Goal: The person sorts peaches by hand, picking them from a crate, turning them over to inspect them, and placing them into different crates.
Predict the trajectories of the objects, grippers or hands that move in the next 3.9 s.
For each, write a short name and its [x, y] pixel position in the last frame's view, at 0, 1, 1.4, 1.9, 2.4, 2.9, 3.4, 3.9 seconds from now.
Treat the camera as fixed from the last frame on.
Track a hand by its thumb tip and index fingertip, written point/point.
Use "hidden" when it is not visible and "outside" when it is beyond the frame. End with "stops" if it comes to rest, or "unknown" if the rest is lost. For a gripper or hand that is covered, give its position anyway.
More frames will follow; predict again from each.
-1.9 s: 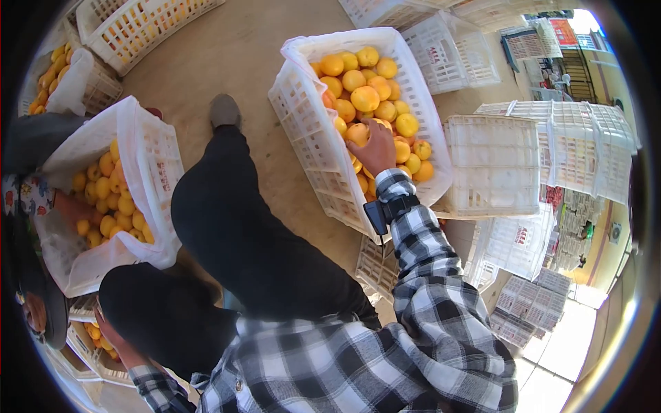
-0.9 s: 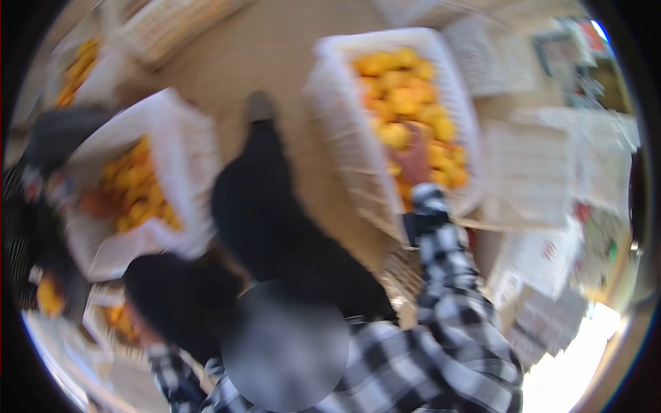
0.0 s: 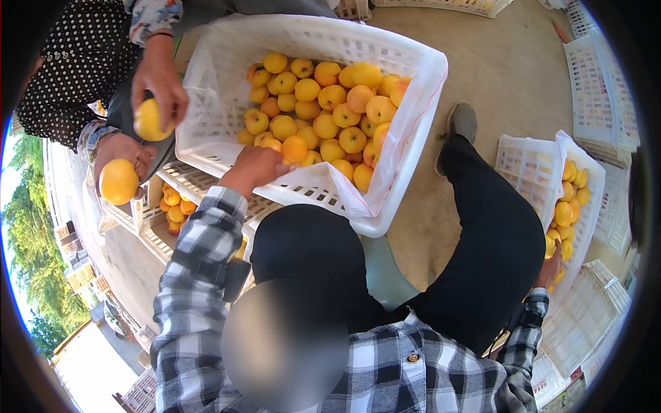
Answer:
large yellow-orange peach: hidden hidden [263, 83] [310, 91] [353, 118] [519, 194] [563, 300] [549, 298]
left hand: [290, 164]/[279, 160] [264, 84]/[258, 63] [260, 80]/[260, 79] [286, 70]/[334, 109] [296, 82]/[344, 104] [528, 161]/[519, 147] [574, 283]/[559, 282] [557, 282]/[545, 280]
right hand: [541, 247]/[558, 239] [413, 177]/[404, 128] [411, 181]/[403, 131] [362, 161]/[372, 90] [354, 156]/[368, 80] [590, 212]/[602, 165] [541, 301]/[545, 299] [556, 271]/[558, 283]

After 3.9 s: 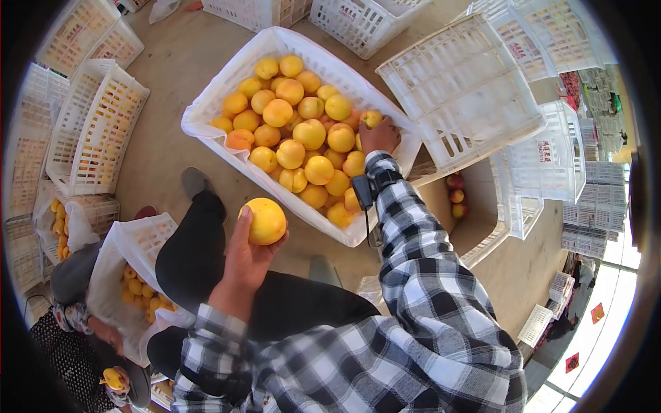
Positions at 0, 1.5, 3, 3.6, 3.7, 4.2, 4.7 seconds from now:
large yellow-orange peach: [262, 221] [212, 211] [244, 101] [235, 102] stops
yellow peach with orange blush: hidden [213, 206] [241, 247] [233, 243] [222, 236] [239, 196] [237, 238]
left hand: [244, 209]/[262, 207] [174, 212]/[206, 195] [205, 205]/[239, 204] [198, 206]/[229, 205] [185, 210]/[211, 206] [175, 222]/[199, 210] [213, 223]/[237, 215]
right hand: [360, 124]/[384, 120] [220, 218]/[207, 180] [227, 105]/[243, 90] [228, 116]/[236, 90] [222, 132]/[231, 114] [240, 203]/[239, 180] [244, 259]/[234, 215]

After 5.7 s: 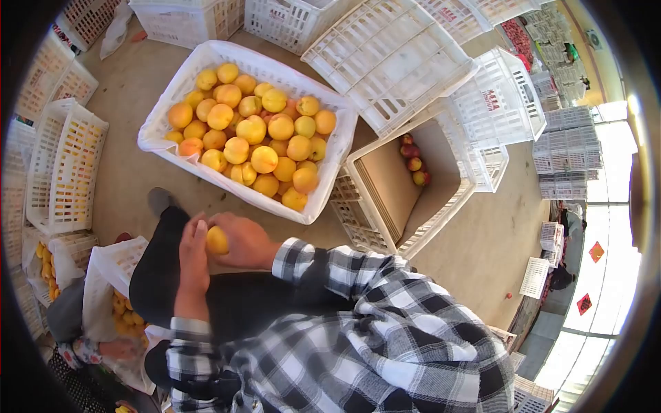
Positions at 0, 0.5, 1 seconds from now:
yellow peach with orange blush: [217, 241] [197, 211] [186, 217]
left hand: [204, 225]/[206, 215] [238, 249]/[226, 239] [233, 261]/[202, 241]
right hand: [214, 254]/[214, 223] [198, 221]/[192, 196] [189, 231]/[181, 201]

